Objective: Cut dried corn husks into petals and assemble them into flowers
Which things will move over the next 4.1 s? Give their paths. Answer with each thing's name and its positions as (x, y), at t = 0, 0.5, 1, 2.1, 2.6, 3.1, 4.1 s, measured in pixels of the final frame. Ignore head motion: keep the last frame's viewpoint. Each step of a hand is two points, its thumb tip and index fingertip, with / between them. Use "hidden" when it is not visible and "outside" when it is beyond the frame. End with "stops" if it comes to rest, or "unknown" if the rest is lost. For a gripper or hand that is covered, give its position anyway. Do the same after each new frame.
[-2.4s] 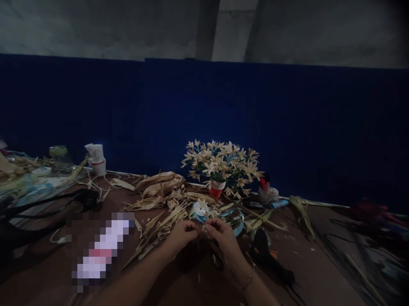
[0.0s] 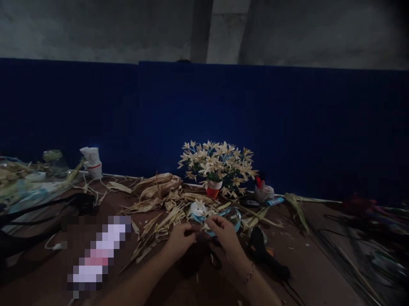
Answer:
black hot glue gun: (261, 250) (260, 247) (214, 237) (210, 239) (223, 244) (236, 246) (258, 249)
small corn husk flower piece: (198, 229) (196, 225) (194, 224) (195, 225) (195, 224) (193, 222) (191, 223)
left hand: (199, 232)/(203, 235) (196, 224)/(198, 226) (196, 223)/(197, 225) (196, 224)/(196, 225) (196, 224)/(196, 225) (193, 221)/(194, 222) (191, 219)/(192, 221)
right hand: (208, 217)/(209, 221) (271, 263)/(266, 253) (211, 236)/(214, 239) (209, 242)/(209, 246) (213, 240)/(213, 234) unknown

